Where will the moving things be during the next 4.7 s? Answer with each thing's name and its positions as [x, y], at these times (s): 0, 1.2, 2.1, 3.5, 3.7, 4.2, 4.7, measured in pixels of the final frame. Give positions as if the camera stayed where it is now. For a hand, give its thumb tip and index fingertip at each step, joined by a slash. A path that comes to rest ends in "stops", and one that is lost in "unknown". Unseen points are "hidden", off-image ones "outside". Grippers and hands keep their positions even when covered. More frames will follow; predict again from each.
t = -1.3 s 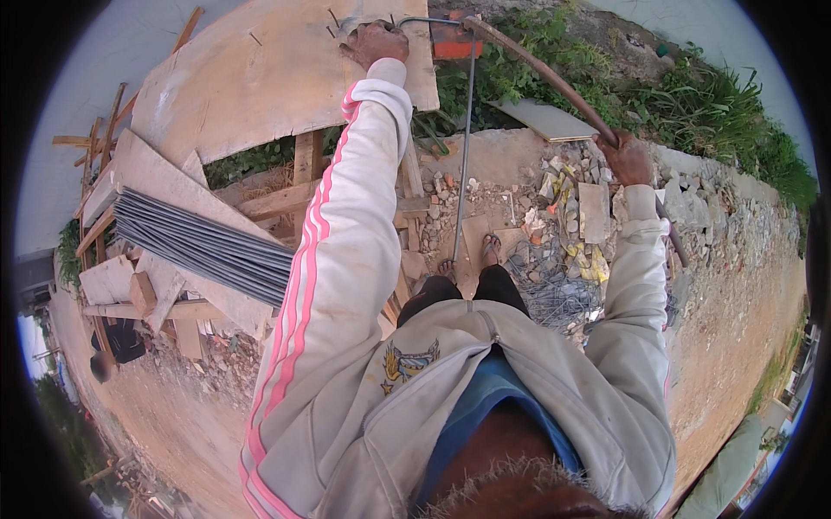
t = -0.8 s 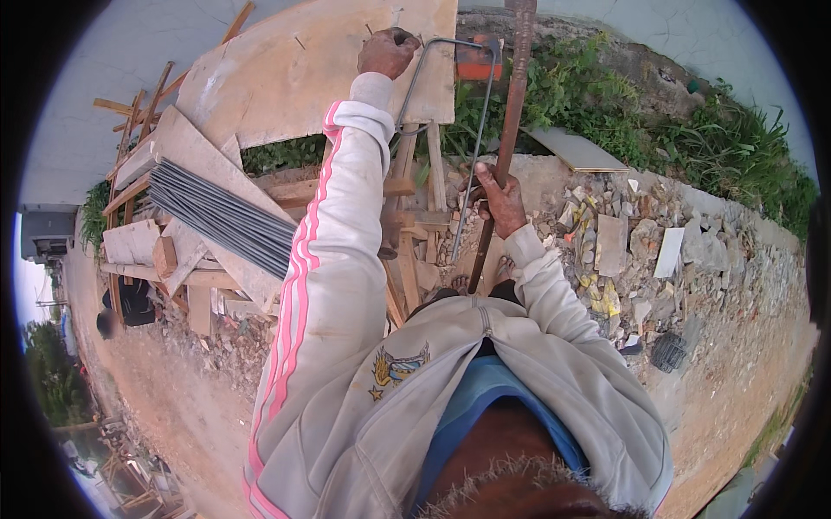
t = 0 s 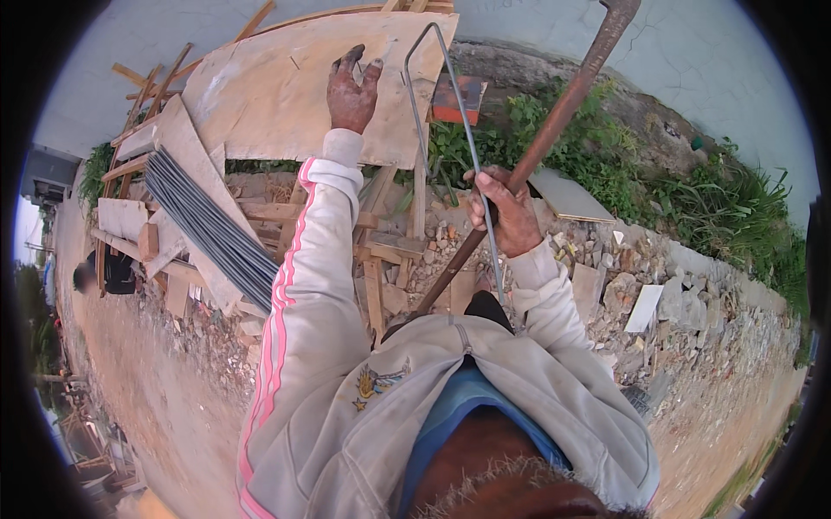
bent steel rebar: [435, 26] [374, 58] [376, 62] [396, 74] [395, 75] [394, 75] [384, 71]
long rusty rebar bending lever: [536, 153] [519, 86] [506, 81] [559, 96] [557, 89] [552, 81] [554, 81]
left hand: [380, 65]/[366, 50] [344, 92]/[335, 93] [353, 84]/[343, 83] stops
right hand: [484, 175]/[470, 178] [517, 108]/[522, 115] [511, 109]/[519, 117] [591, 93]/[590, 83] [585, 82]/[583, 75] [570, 68]/[577, 66] [568, 69]/[579, 68]

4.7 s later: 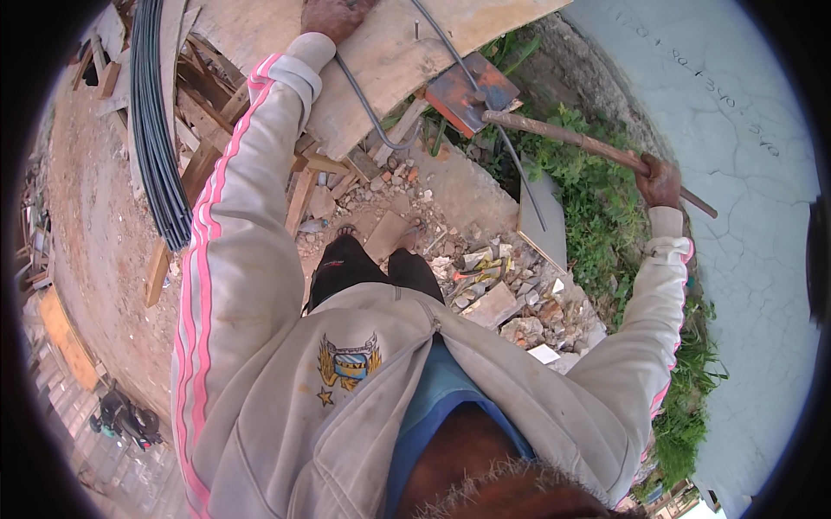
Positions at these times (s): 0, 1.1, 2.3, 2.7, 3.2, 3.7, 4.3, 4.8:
bent steel rebar: [418, 4] outside outside outside stops
long rusty rebar bending lever: [605, 151] [607, 149] [590, 201] [563, 235] [570, 226] stops
right hand: [631, 156]/[643, 163] [632, 153]/[642, 161] [604, 232]/[614, 228] [564, 270]/[577, 273] [573, 261]/[583, 260] stops

